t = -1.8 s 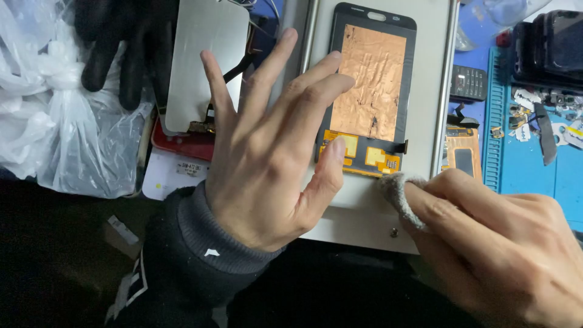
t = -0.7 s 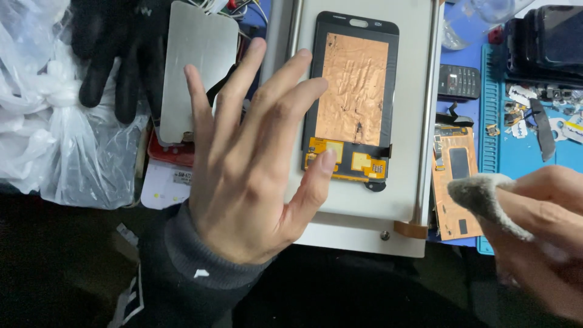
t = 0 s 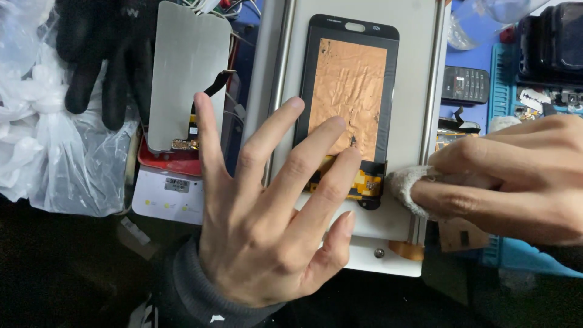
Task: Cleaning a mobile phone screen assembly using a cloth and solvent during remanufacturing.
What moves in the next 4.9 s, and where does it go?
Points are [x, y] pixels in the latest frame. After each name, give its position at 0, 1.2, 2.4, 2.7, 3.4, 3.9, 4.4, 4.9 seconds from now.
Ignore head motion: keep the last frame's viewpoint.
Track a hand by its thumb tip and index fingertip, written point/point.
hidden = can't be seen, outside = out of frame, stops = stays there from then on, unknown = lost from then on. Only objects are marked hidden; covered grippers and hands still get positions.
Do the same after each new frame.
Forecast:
white cleaning cloth: [414, 187] [406, 191] [414, 115] [426, 47] [421, 47] [421, 53] [426, 197] [465, 104]
left hand: [348, 209]/[360, 152] [308, 200]/[345, 150] [301, 204]/[349, 154] [312, 206]/[352, 143] [315, 207]/[347, 153] [321, 211]/[356, 153] [314, 209]/[355, 154] [321, 208]/[358, 163]
right hand: [452, 201]/[423, 196] [430, 192]/[405, 203] [445, 114]/[429, 121] [458, 43]/[433, 49] [457, 39]/[431, 46] [457, 47]/[427, 46] [452, 203]/[427, 208] [490, 119]/[483, 111]

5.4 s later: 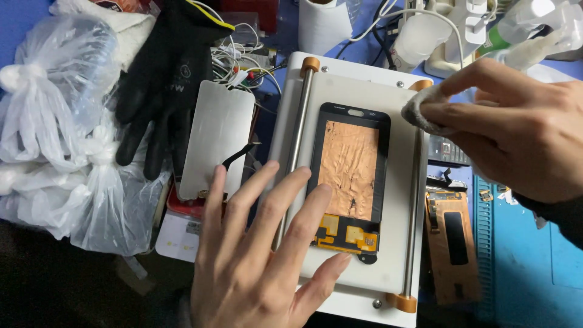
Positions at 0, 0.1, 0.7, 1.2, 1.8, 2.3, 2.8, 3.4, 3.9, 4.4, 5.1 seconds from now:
white cleaning cloth: [419, 111] [406, 110] [367, 106] [376, 109] [364, 98] [360, 98] [339, 99] [389, 107] [381, 90] [410, 110] [422, 139]
left hand: [346, 257]/[327, 195] [353, 248]/[334, 178] [351, 235]/[338, 165] [357, 234]/[339, 166] [355, 242]/[335, 168] [354, 240]/[332, 168] [351, 237]/[326, 167] [357, 244]/[332, 170] [364, 242]/[333, 166] [373, 248]/[336, 166] [372, 248]/[332, 163]
right hand: [444, 113]/[426, 114] [446, 116]/[417, 117] [400, 100]/[372, 114] [412, 103]/[387, 114] [400, 97]/[366, 109] [390, 86]/[367, 107] [366, 94]/[344, 105] [434, 98]/[410, 116] [428, 89]/[397, 98] [455, 98]/[426, 120] [453, 143]/[431, 147]

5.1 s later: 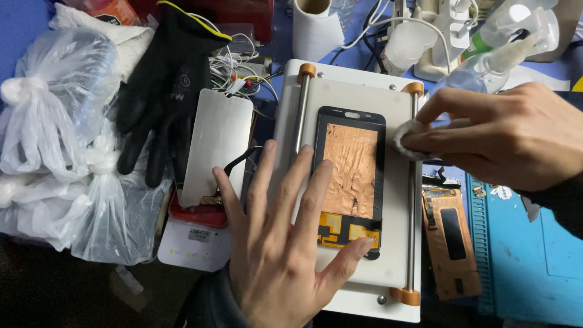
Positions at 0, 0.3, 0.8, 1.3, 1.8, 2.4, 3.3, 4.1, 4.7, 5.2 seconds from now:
white cleaning cloth: [410, 139] [399, 136] [408, 138] [519, 219] outside outside outside outside outside outside
clear spray bottle: [481, 75] [481, 75] [481, 75] [481, 75] [481, 75] [481, 75] outside outside outside outside
left hand: [366, 243]/[324, 164] [371, 244]/[323, 164] [374, 249]/[329, 165] [373, 266]/[336, 189] outside outside outside outside outside outside
right hand: [439, 143]/[419, 147] [432, 144]/[407, 137] [428, 145]/[417, 141] [530, 237]/[556, 237] outside [564, 167]/outside outside outside outside outside

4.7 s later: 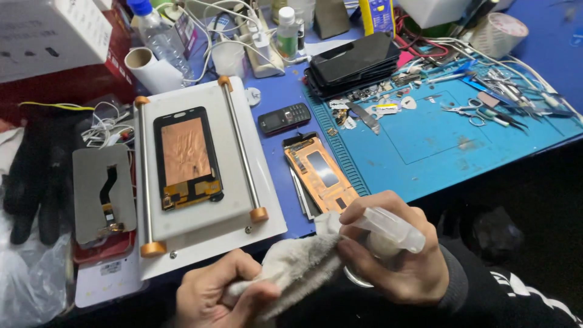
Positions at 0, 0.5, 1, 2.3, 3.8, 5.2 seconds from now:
white cleaning cloth: [296, 264] [324, 270] [323, 273] [264, 273] outside [114, 181]
clear spray bottle: [378, 246] [389, 244] [383, 247] [328, 263] [395, 123] [164, 107]
left hand: [275, 287]/[265, 294] [283, 327]/[245, 325] [268, 322]/outside [202, 303]/[247, 296] outside [118, 180]/[114, 168]
right hand: [345, 251]/[347, 219] [361, 258]/[352, 230] [367, 277]/[349, 242] [323, 251]/[309, 231] [394, 106]/[378, 95] [262, 151]/[251, 137]

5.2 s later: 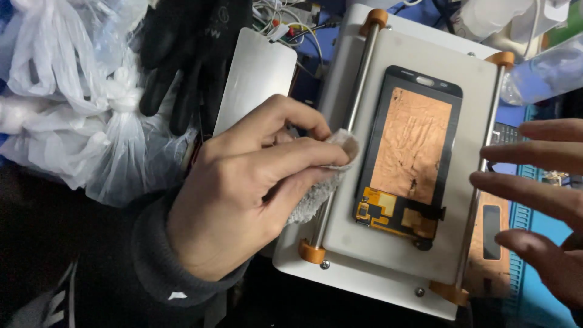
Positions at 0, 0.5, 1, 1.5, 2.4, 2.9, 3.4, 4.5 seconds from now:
white cleaning cloth: [323, 178] [308, 190] [303, 199] [297, 208] [297, 213] [302, 215] [305, 218] [323, 159]
left hand: [326, 176]/[341, 161] [333, 184]/[336, 147] [330, 185]/[306, 185] [320, 186]/[308, 185] [327, 191]/[302, 191] [331, 195]/[305, 193] [337, 183]/[318, 182] [373, 57]/[365, 50]

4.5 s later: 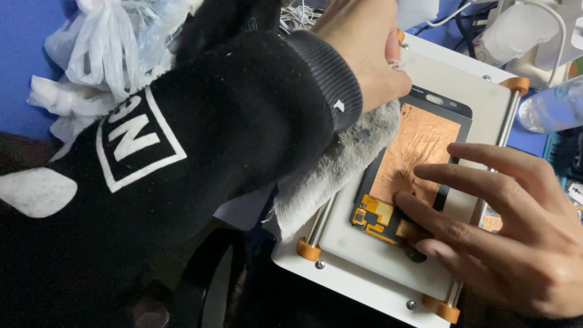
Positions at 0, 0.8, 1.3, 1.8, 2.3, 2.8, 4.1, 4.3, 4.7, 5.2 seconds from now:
white cleaning cloth: [339, 162] [295, 258] [252, 309] outside outside outside outside outside outside outside
left hand: [391, 71]/[383, 65] [326, 234]/[305, 230] outside outside outside outside outside outside outside outside
right hand: [424, 243]/[405, 205] [422, 247]/[408, 198] [436, 230]/[432, 186] [469, 260]/[475, 168] outside outside outside outside outside outside

